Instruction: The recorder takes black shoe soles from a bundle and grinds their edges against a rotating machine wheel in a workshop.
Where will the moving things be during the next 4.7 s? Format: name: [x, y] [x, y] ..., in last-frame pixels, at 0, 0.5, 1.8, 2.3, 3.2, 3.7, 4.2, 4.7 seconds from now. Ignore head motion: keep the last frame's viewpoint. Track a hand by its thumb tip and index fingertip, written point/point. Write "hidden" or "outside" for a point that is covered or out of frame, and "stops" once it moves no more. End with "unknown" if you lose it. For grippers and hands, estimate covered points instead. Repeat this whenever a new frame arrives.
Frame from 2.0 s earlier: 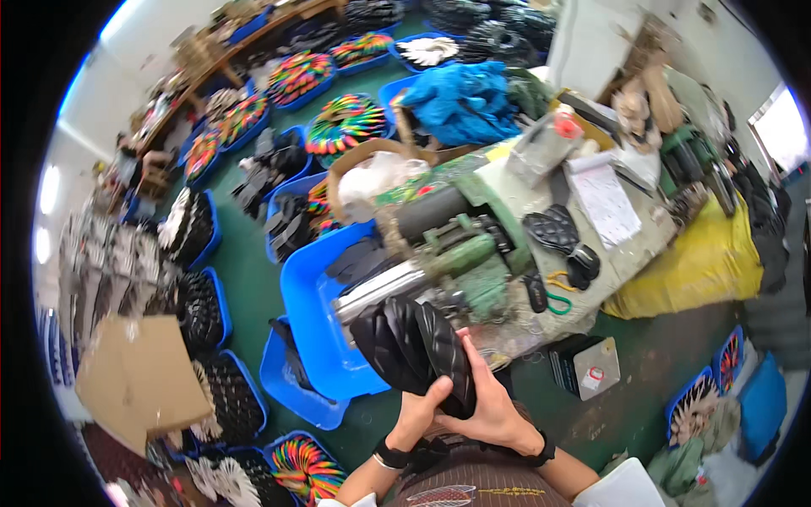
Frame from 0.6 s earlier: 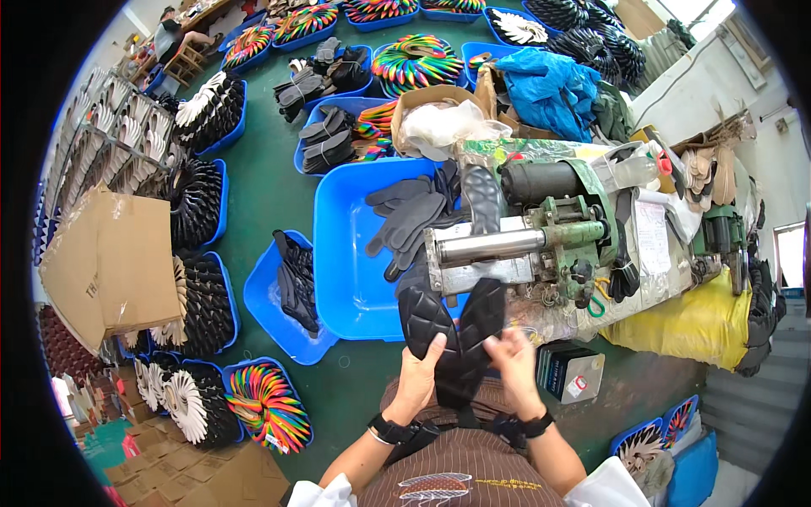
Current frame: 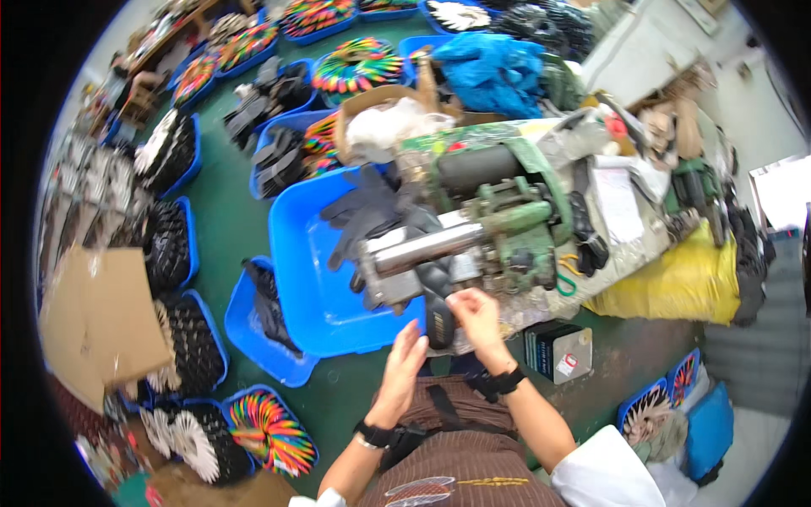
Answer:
banded bundle of black quilted insoles: [587, 237] [587, 237] [599, 253] [579, 301] [402, 369] [315, 389] [239, 385] [223, 441]
black quilted insole: hidden [528, 236] hidden hidden [604, 222] [483, 332] [423, 259] [385, 193]
black quilted insole: [436, 298] [393, 202] [393, 202] [393, 202] [393, 202] [393, 202] [393, 202] hidden
left hand: [422, 340]/[417, 321] [430, 353]/[420, 342] [593, 311]/[566, 282] [570, 353]/[538, 306] [367, 418]/[358, 392] [329, 408]/[315, 360] [262, 403]/[263, 361] [240, 448]/[236, 418]
right hand: [450, 300]/[451, 301] [533, 268]/[549, 259] [600, 307]/[601, 274] [588, 323]/[579, 316] [604, 258]/[599, 243] [500, 381]/[489, 345] [464, 295]/[471, 275] [399, 212]/[421, 194]

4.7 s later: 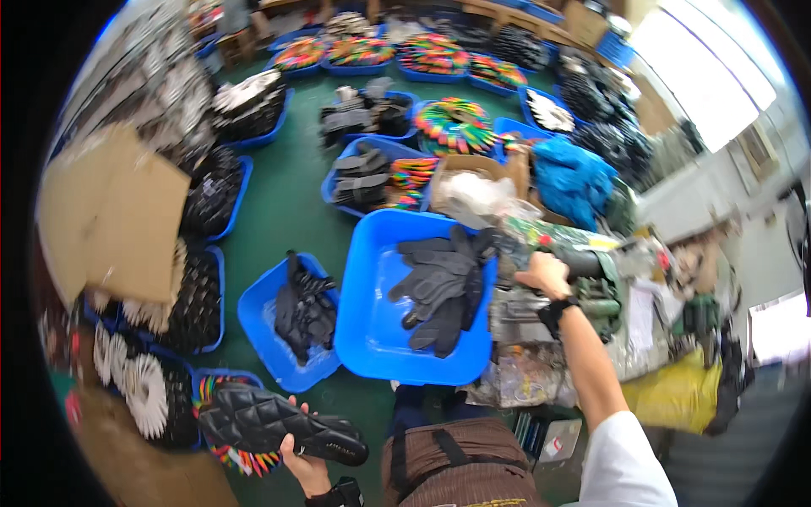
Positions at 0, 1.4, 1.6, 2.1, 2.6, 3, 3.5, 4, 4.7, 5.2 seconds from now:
banded bundle of black quilted insoles: [279, 425] [419, 362] [450, 370] [469, 377] [487, 373] [498, 381] [437, 365] [447, 373] [477, 376] [483, 378]
black quilted insole: [509, 257] [533, 392] [539, 352] [536, 278] [536, 278] [536, 278] [536, 278] [536, 278] hidden hidden
black quilted insole: hidden hidden hidden hidden hidden hidden [543, 379] [542, 353] [534, 272] hidden
black quilted insole: hidden hidden hidden hidden hidden hidden hidden hidden [532, 377] [533, 271]
left hand: [288, 437]/[281, 403] [439, 397]/[444, 371] [473, 406]/[474, 381] [471, 386]/[488, 376] [511, 416]/[497, 385] [504, 414]/[495, 388] [462, 393]/[458, 364] [469, 405]/[465, 378] [503, 413]/[497, 385] [504, 405]/[501, 382]
right hand: [520, 276]/[537, 269] [536, 400]/[535, 392] [544, 349]/[542, 347] [512, 422]/[517, 419] [507, 413]/[529, 379] [534, 403]/[543, 376] [544, 381]/[547, 370] [544, 353]/[541, 351] [529, 381]/[532, 371] [540, 369]/[536, 364]

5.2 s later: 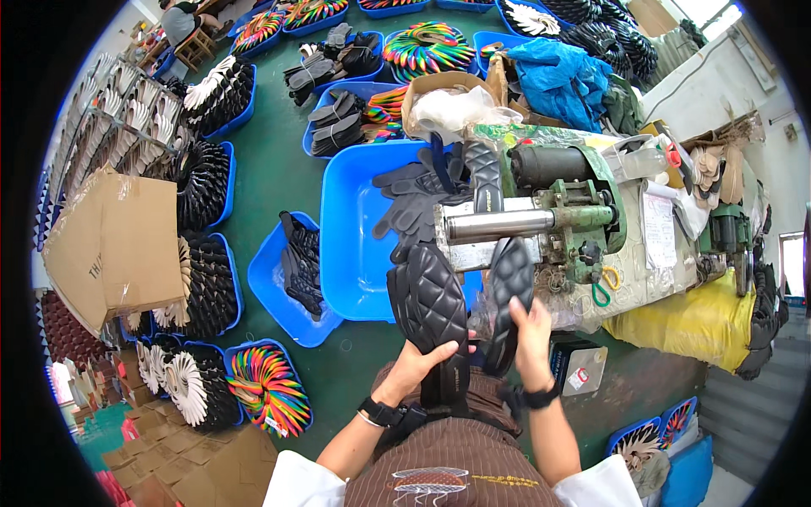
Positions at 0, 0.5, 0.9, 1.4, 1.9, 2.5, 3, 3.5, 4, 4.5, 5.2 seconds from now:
black quilted insole: [507, 302] [508, 276] hidden hidden hidden hidden hidden hidden hidden hidden hidden
black quilted insole: hidden hidden [509, 274] [495, 229] hidden hidden hidden hidden hidden hidden hidden
black quilted insole: hidden hidden hidden hidden hidden [494, 272] [476, 188] [476, 188] [476, 188] [476, 188] hidden
left hand: [456, 348]/[458, 318] [453, 350]/[451, 322] [450, 340]/[458, 324] [448, 338]/[454, 322] [445, 331]/[448, 317] [442, 324]/[435, 302] [328, 356]/[316, 340] [376, 344]/[342, 303] [448, 209]/[484, 168] [438, 200]/[457, 170] [374, 219]/[366, 186]
right hand: [510, 298]/[507, 292] [511, 280]/[509, 279] [516, 277]/[513, 281] [480, 302]/[479, 308] [476, 327]/[476, 327] [499, 277]/[495, 274] [524, 279]/[534, 265] [522, 282]/[526, 272] [455, 352]/[455, 345] [437, 348]/[442, 346] [446, 289]/[450, 278]

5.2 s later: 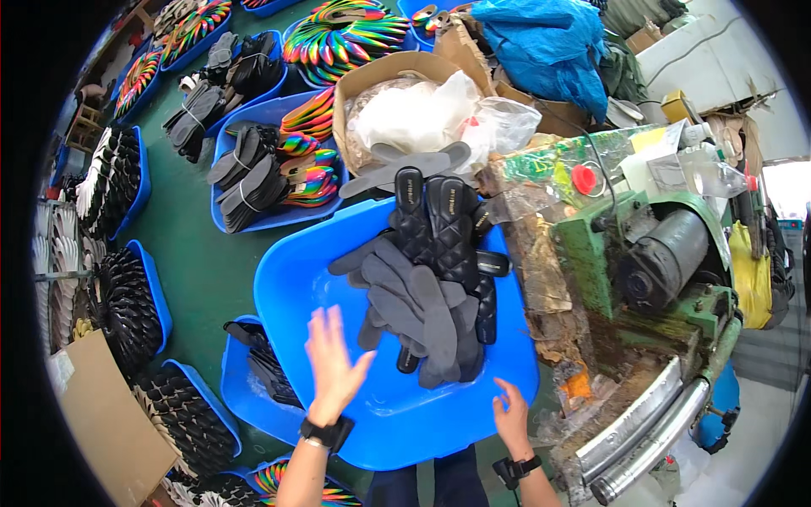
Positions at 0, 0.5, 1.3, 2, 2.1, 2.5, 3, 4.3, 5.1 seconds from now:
flat grey insole: [403, 171] [403, 171] [403, 171] [379, 179] [404, 190] [419, 193] [407, 170] hidden hidden
flat grey insole: hidden hidden hidden [370, 167] [370, 167] [370, 167] [370, 167] [443, 180] [379, 277]
left hand: [364, 355]/[331, 309] [354, 492]/[333, 479] [251, 483]/[246, 473] [212, 474]/[221, 470] [213, 470]/[219, 462] [167, 406]/[181, 410] [158, 405]/[184, 408] [190, 442]/[194, 437] [217, 467]/[218, 459]
right hand: [496, 400]/[495, 383] [440, 415]/[430, 406] [348, 420]/[340, 408] [372, 198]/[387, 150] [399, 206]/[414, 161] [416, 204]/[423, 170] [417, 161]/[415, 145] [422, 200]/[432, 200] [369, 318]/[376, 296]

